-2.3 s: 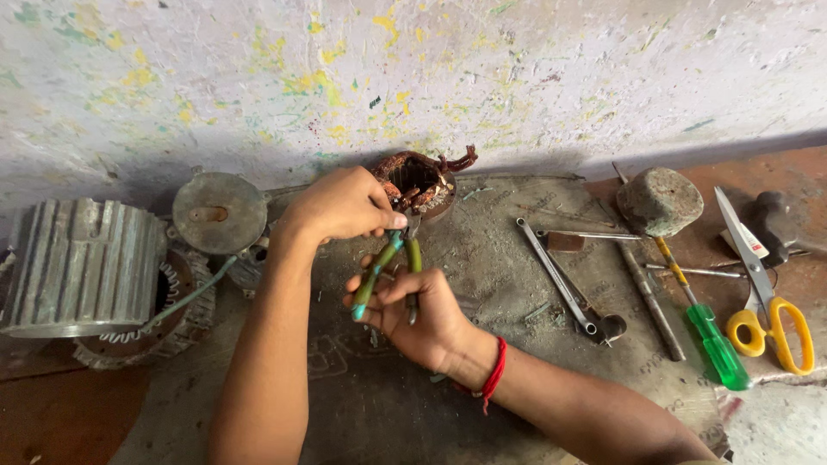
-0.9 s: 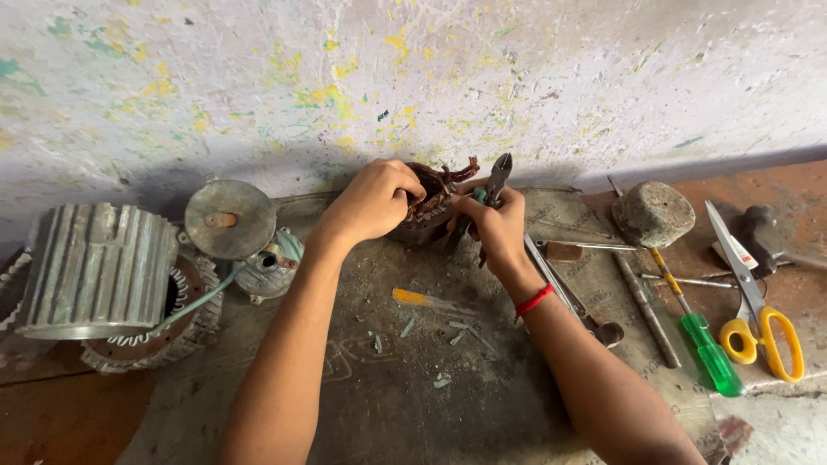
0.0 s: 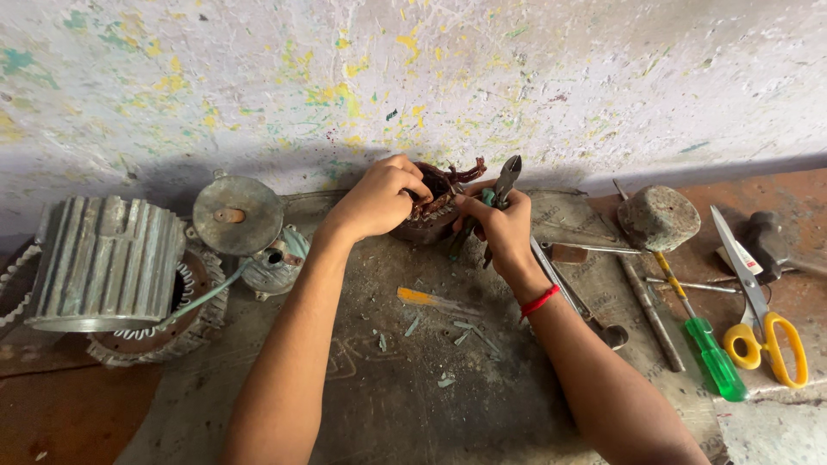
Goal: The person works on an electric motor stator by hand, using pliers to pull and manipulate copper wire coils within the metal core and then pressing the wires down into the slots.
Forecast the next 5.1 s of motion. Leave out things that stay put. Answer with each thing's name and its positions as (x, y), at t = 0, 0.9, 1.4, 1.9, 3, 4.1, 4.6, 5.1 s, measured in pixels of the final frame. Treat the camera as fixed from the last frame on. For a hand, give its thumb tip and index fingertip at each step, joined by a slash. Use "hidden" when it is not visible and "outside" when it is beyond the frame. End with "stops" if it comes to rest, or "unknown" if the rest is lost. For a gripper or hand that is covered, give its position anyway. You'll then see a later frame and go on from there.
left hand: (401, 199)/(427, 199) (402, 195)/(435, 181) (407, 203)/(437, 188) (409, 214)/(441, 210) (394, 191)/(399, 178) (416, 192)/(431, 171) (411, 176)/(420, 163) (394, 165)/(381, 195)

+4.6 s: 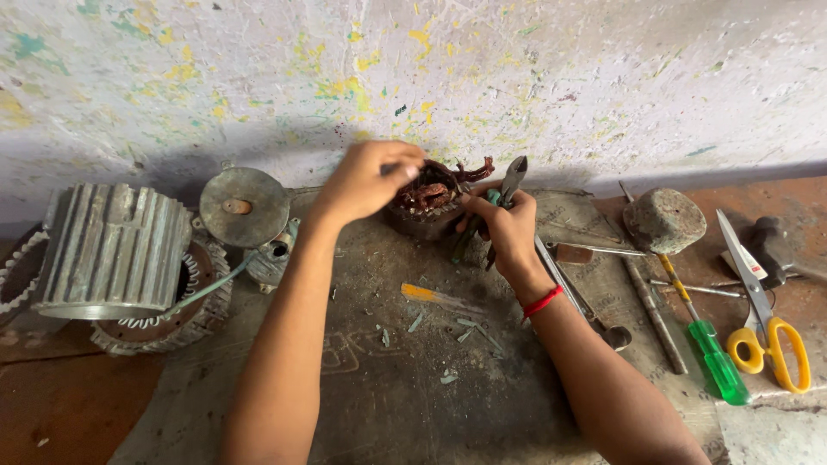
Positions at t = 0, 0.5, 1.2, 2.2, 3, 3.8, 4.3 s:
green-handled cutting pliers: (501, 201) (494, 205) (478, 218) (486, 219) (485, 213) (494, 205) (507, 200)
left hand: (417, 173)/(426, 160) (399, 162)/(386, 191) (395, 143)/(388, 151) (397, 147)/(385, 163) (403, 155)/(381, 186) (408, 175)/(392, 185) (419, 223)/(430, 162)
right hand: (467, 198)/(470, 196) (462, 204)/(464, 202) (450, 214)/(458, 220) (461, 215)/(462, 224) (468, 212)/(468, 218) (476, 204)/(470, 208) (495, 189)/(491, 186)

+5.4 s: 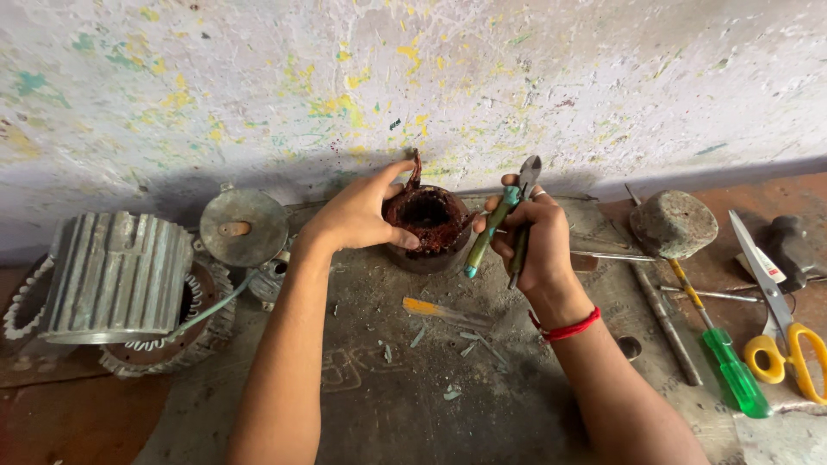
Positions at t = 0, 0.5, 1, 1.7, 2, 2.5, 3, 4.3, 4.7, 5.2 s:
left hand: (413, 251)/(414, 162) (414, 238)/(413, 165) (427, 232)/(405, 165) (412, 231)/(430, 203) (413, 249)/(436, 207) (409, 244)/(433, 203) (411, 241)/(434, 199) (414, 239)/(434, 207) (411, 236)/(427, 200) (401, 233)/(432, 214)

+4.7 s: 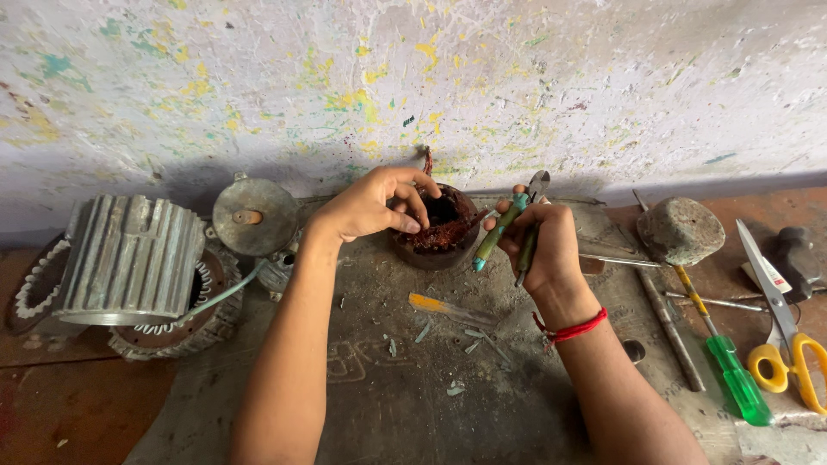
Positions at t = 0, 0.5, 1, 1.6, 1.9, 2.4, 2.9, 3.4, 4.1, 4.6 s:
left hand: (421, 233)/(438, 198) (411, 230)/(443, 212) (417, 244)/(451, 210) (418, 217)/(431, 198) (412, 240)/(447, 200) (408, 243)/(443, 214) (422, 249)/(425, 207) (414, 258)/(427, 226) (418, 239)/(429, 226) (432, 228)/(441, 217)

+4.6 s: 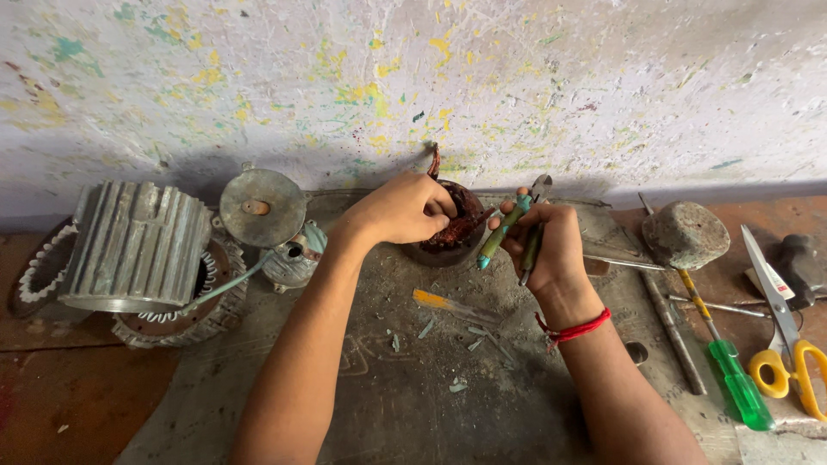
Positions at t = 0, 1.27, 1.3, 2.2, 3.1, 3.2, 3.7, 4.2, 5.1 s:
green-handled cutting pliers: (527, 217) (526, 215) (526, 215) (527, 215) (520, 196) (521, 189) (488, 179) (457, 182) (463, 168)
left hand: (440, 223)/(450, 213) (437, 235)/(453, 203) (437, 234)/(452, 203) (432, 228)/(435, 217) (476, 252)/(468, 224) (485, 236)/(470, 216) (440, 180)/(422, 176) (443, 171)/(430, 168) (452, 185)/(453, 172)
right hand: (527, 215)/(524, 194) (527, 214)/(522, 194) (527, 214)/(522, 194) (527, 214)/(524, 193) (527, 194)/(527, 163) (528, 189)/(529, 162) (505, 197)/(495, 206) (429, 236)/(450, 179) (464, 159)/(448, 98)

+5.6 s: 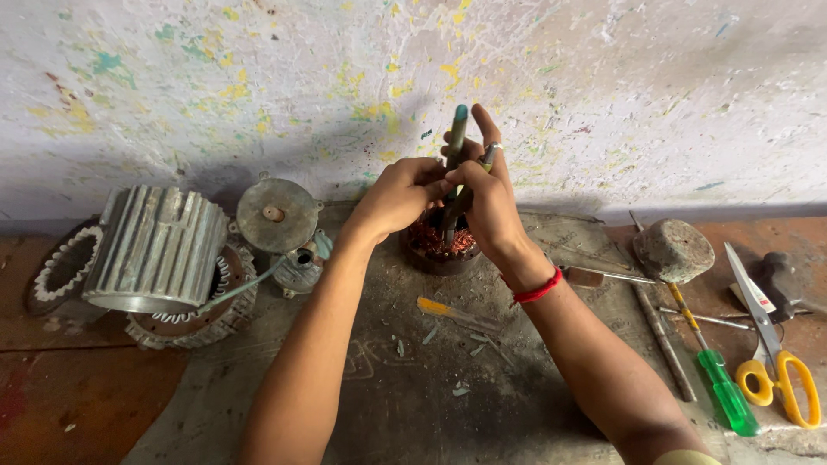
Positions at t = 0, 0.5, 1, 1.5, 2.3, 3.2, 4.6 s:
green-handled cutting pliers: (460, 181) (464, 180) (462, 182) (468, 190) (477, 191) (474, 179) (480, 175)
left hand: (449, 183)/(454, 186) (453, 191)/(454, 188) (453, 192)/(458, 181) (454, 202)/(458, 189) (459, 208)/(465, 193) (477, 224)/(456, 209) (517, 245)/(468, 161)
right hand: (459, 175)/(476, 107) (463, 176)/(490, 112) (455, 188)/(486, 114) (476, 183)/(492, 114) (485, 183)/(493, 122) (487, 168)/(478, 131) (474, 122)/(477, 133)

